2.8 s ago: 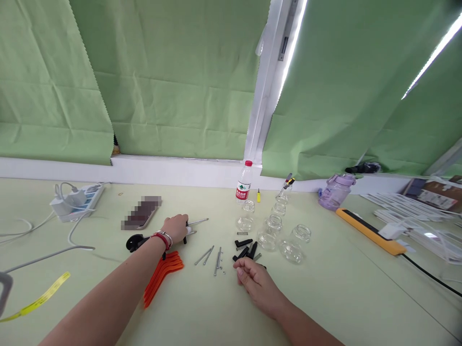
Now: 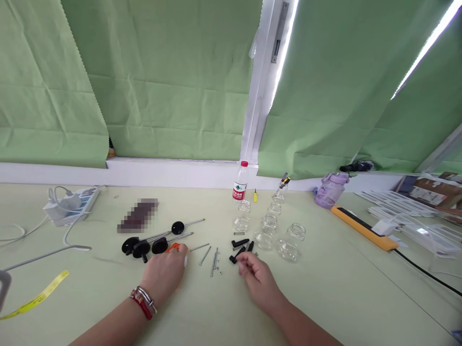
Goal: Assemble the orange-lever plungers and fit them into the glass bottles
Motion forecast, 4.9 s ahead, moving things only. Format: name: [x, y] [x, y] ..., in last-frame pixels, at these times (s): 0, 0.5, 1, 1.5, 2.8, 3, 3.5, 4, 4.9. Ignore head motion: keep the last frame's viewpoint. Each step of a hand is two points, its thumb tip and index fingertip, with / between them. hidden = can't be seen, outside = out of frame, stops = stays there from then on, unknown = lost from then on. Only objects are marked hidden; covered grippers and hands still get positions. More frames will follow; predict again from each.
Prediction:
bunch of orange levers: [173, 248] [174, 248] [173, 259] stops
black plastic spout: [252, 264] [249, 263] [229, 284] [203, 283] stops
small metal spring: [254, 256] [254, 256] [254, 256] [253, 257] [236, 277] stops
left hand: [170, 261]/[179, 257] [171, 260]/[179, 258] [210, 293]/[220, 272] [211, 291]/[213, 290] [207, 295]/[210, 296] [209, 296]/[212, 295] [213, 297]/[212, 296] stops
right hand: [241, 263]/[238, 263] [254, 266]/[255, 265] [237, 291]/[236, 290] [257, 261]/[249, 260] [240, 273]/[233, 275] [240, 276]/[234, 278] stops

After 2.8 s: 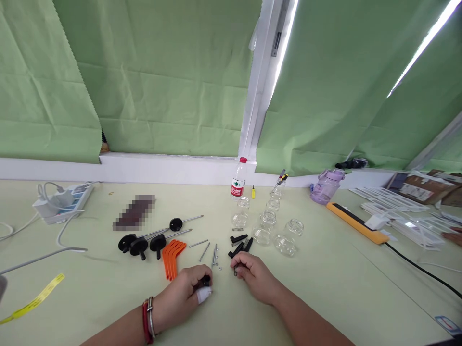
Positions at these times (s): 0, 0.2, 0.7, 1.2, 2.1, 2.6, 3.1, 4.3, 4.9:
right hand: [239, 269]/[233, 270] [240, 271]/[233, 273] [241, 273]/[234, 276] [241, 273]/[234, 275] [241, 272]/[233, 275] [240, 272]/[233, 274] [240, 270]/[234, 272] [238, 278]/[236, 282] [229, 278]/[225, 283]

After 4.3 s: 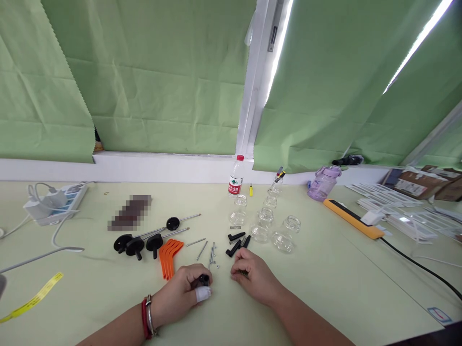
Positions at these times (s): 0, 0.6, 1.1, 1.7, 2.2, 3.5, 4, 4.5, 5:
black plastic spout: [203, 280] [199, 284] [194, 286] [199, 283] [199, 284] [196, 285] [194, 282] [193, 283] [177, 312]
small metal spring: hidden hidden hidden hidden [235, 269] [205, 279] hidden hidden hidden
left hand: [211, 292]/[209, 291] [208, 292]/[210, 290] [210, 292]/[210, 291] [209, 292]/[208, 292] [209, 291]/[208, 292] [216, 291]/[217, 290] [215, 290]/[209, 292] [211, 291]/[211, 290] [161, 274]/[172, 271]
right hand: [235, 275]/[233, 279] [226, 276]/[222, 281] [211, 279]/[208, 286] [220, 269]/[215, 274] [241, 270]/[232, 272] [212, 284]/[198, 278] [211, 286]/[204, 286] [210, 287]/[207, 286] [190, 289]/[191, 283]

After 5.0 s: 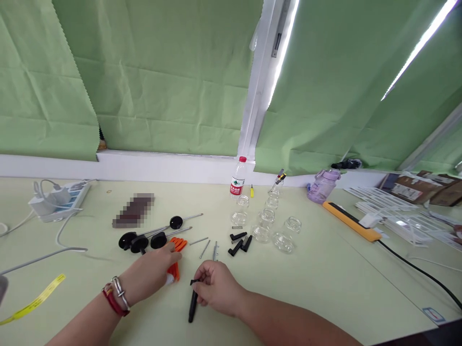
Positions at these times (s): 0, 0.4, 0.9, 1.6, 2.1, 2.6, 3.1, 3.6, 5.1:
bunch of orange levers: [176, 252] [176, 243] stops
black plastic spout: [193, 303] [179, 296] [178, 291] [178, 274] stops
black plastic spout: [236, 248] [236, 248] [236, 248] [232, 255] [229, 261] [216, 289] [207, 284] [208, 283] [211, 283]
small metal spring: hidden hidden hidden hidden hidden [239, 244] [236, 244] hidden [237, 276]
left hand: [167, 271]/[177, 268] [173, 260]/[177, 265] [165, 266]/[178, 267] [181, 273]/[183, 280] [197, 275]/[207, 265] [223, 291]/[225, 284] [208, 291]/[216, 289] [208, 294]/[213, 288] [212, 292]/[216, 296]
right hand: [195, 286]/[196, 281] [182, 281]/[182, 277] [181, 275]/[181, 274] [240, 256]/[233, 262] [234, 268]/[223, 262] [220, 292]/[218, 286] [242, 246]/[234, 248] [236, 249]/[230, 255] [235, 270]/[234, 276]

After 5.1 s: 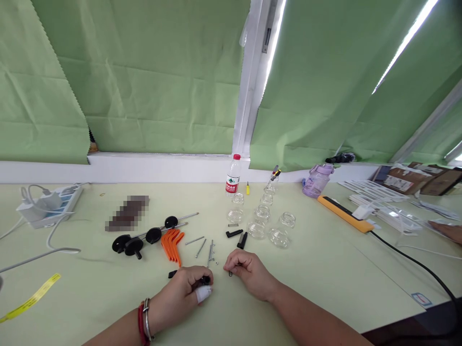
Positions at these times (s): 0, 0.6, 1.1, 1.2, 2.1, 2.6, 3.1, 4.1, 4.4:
small metal spring: [230, 273] [230, 270] hidden hidden hidden hidden hidden [208, 271] hidden
right hand: [229, 267]/[228, 273] [229, 265]/[227, 269] [235, 268]/[230, 275] [236, 270]/[229, 276] [215, 276]/[209, 281] [211, 279]/[205, 285] [224, 265]/[218, 267] [213, 269]/[208, 264] [211, 274]/[206, 270]

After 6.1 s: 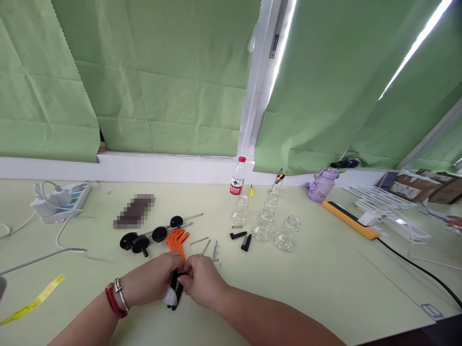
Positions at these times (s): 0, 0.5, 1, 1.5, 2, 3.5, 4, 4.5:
black plastic spout: [173, 285] [173, 284] [173, 274] stops
black plastic spout: [238, 235] [238, 235] [230, 238] [212, 277] [209, 284] stops
small metal spring: [238, 226] [238, 226] [238, 226] [238, 226] [236, 227] [227, 287] [235, 272] [234, 273]
left hand: [167, 284]/[178, 284] [164, 286]/[177, 282] [183, 269]/[185, 267] [212, 280]/[221, 275] [207, 291]/[212, 290] [208, 292]/[212, 292] [208, 294]/[212, 293] [207, 295]/[214, 289]
right hand: [181, 282]/[183, 278] [214, 249]/[210, 251] [240, 242]/[233, 246] [214, 286]/[214, 259] [242, 233]/[235, 234] [233, 287]/[221, 290] [238, 276]/[231, 275] [236, 275]/[230, 274]

